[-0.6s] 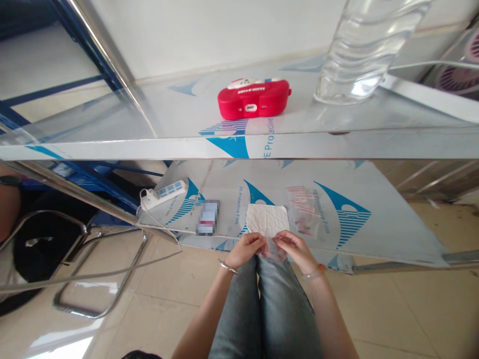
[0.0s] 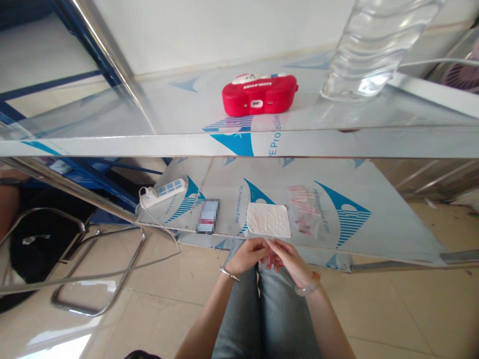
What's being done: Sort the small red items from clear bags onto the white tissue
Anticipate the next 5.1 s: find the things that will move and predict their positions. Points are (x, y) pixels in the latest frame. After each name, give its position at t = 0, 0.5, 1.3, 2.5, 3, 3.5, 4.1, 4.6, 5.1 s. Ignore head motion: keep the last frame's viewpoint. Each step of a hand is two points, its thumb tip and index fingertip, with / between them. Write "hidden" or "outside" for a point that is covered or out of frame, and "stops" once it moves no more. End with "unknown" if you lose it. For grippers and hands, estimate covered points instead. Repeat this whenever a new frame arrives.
small clear plastic bag: (271, 259) (271, 260) (265, 263) (269, 250) (272, 241) (270, 217) (271, 219) (271, 216) (267, 228)
left hand: (274, 248)/(269, 258) (277, 249)/(273, 257) (271, 249)/(268, 259) (264, 242)/(269, 228) (267, 240)/(274, 233) (268, 224)/(261, 206) (268, 225)/(262, 208) (269, 224)/(267, 209) (262, 226)/(264, 225)
right hand: (267, 241)/(267, 250) (270, 242)/(269, 250) (270, 246)/(267, 253) (270, 241)/(271, 241) (274, 233)/(269, 239) (274, 215)/(277, 214) (268, 218)/(272, 216) (271, 216)/(277, 211) (273, 228)/(272, 226)

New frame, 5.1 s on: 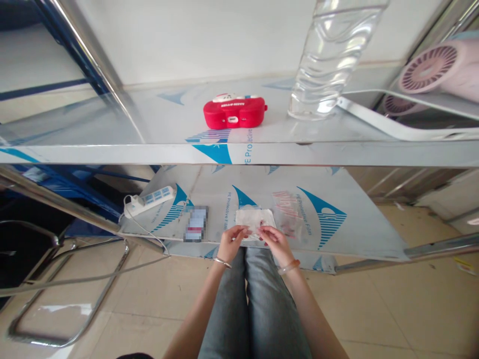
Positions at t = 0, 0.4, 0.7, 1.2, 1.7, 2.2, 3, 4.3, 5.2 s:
small clear plastic bag: (253, 232) (244, 236) (245, 231) (248, 225) (248, 223) (251, 226) (247, 226) (245, 233) (233, 247)
left hand: (248, 230)/(250, 229) (241, 222)/(241, 222) (238, 217)/(240, 221) (243, 223)/(240, 224) (249, 233)/(244, 236) (250, 235)/(250, 238) (246, 233)/(242, 236) (246, 236)/(248, 242) (235, 247)/(235, 253)
right hand: (259, 232)/(258, 230) (255, 239)/(253, 238) (255, 237)/(253, 236) (258, 233)/(257, 234) (259, 232)/(257, 233) (254, 234)/(253, 236) (253, 232)/(253, 234) (250, 235)/(248, 238) (237, 246)/(238, 247)

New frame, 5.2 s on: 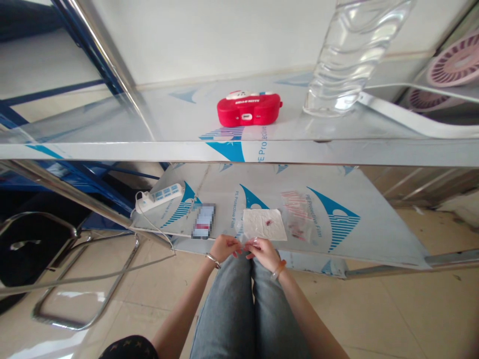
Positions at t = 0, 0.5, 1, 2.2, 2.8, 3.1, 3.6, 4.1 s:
small clear plastic bag: (242, 245) (228, 228) (227, 224) (227, 220) stops
small clear plastic bag: (300, 229) (300, 229) (300, 229) (295, 222) (299, 235) (252, 265) (253, 267) (248, 269)
left hand: (242, 245)/(242, 251) (223, 238)/(219, 233) (226, 253)/(230, 238) (225, 240)/(229, 224) (252, 272)/(252, 261) (246, 251)/(252, 255) (249, 258)/(249, 256) (247, 253)/(251, 250)
right hand: (244, 245)/(245, 246) (237, 249)/(233, 235) (234, 249)/(228, 238) (288, 223)/(289, 217) (297, 241)/(299, 243) (258, 269)/(257, 270) (259, 256)/(263, 263) (250, 249)/(247, 257)

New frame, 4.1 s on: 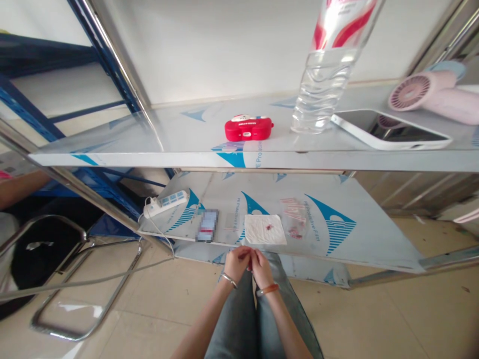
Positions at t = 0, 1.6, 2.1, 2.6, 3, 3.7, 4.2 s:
small clear plastic bag: (250, 261) (258, 237) (258, 230) (270, 227) (289, 234) (279, 238) (271, 241)
small red item: (250, 266) hidden (258, 233) (265, 232) (265, 235) (265, 231) hidden
left hand: (249, 254)/(253, 251) (250, 240)/(261, 240) (254, 224)/(261, 225) (259, 228)/(262, 224) (261, 234)/(262, 230) (257, 228)/(266, 229) (275, 230)/(273, 232)
right hand: (252, 249)/(249, 258) (261, 232)/(260, 233) unknown

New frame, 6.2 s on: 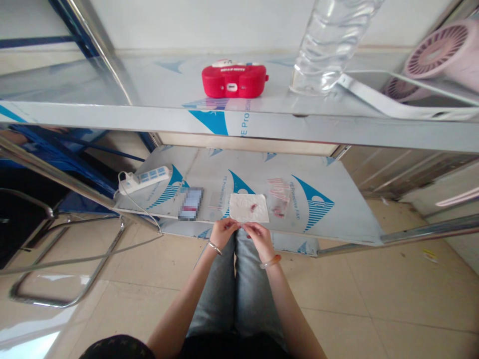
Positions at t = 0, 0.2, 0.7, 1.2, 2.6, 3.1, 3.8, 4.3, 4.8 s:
small clear plastic bag: (242, 217) (241, 218) (237, 219) (232, 219) (218, 227) (210, 208) (213, 202) stops
left hand: (240, 224)/(240, 226) (240, 224)/(240, 227) (238, 223)/(238, 227) (235, 224)/(236, 228) (224, 231)/(225, 232) (214, 206)/(216, 206) (212, 207)/(211, 202) (208, 207)/(208, 204) (219, 207)/(220, 205)
right hand: (245, 226)/(243, 227) (244, 226)/(243, 227) (241, 225)/(240, 227) (237, 226)/(237, 228) (224, 232)/(234, 243) (224, 208)/(225, 215) (215, 220)/(215, 212) (261, 203)/(262, 197) (284, 207)/(285, 207)

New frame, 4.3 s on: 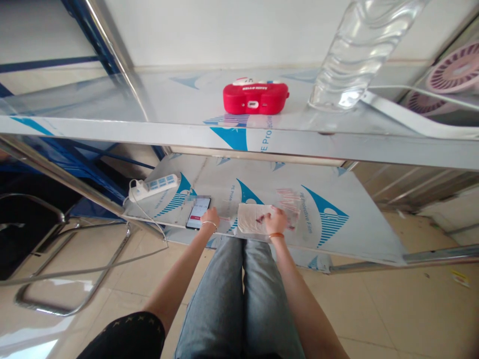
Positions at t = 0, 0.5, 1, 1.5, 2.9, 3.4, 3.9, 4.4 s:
small clear plastic bag: (288, 219) (293, 221) (273, 236) (262, 249) (254, 251) stops
left hand: (216, 217)/(215, 213) (228, 217)/(228, 215) (267, 226)/(268, 227) (258, 237)/(265, 237) (252, 238)/(249, 245) (254, 236)/(251, 240) (249, 235)/(247, 239) (249, 240)/(254, 241)
right hand: (270, 214)/(272, 208) (295, 219)/(296, 220) (271, 230)/(270, 231) (263, 234)/(258, 244) unknown

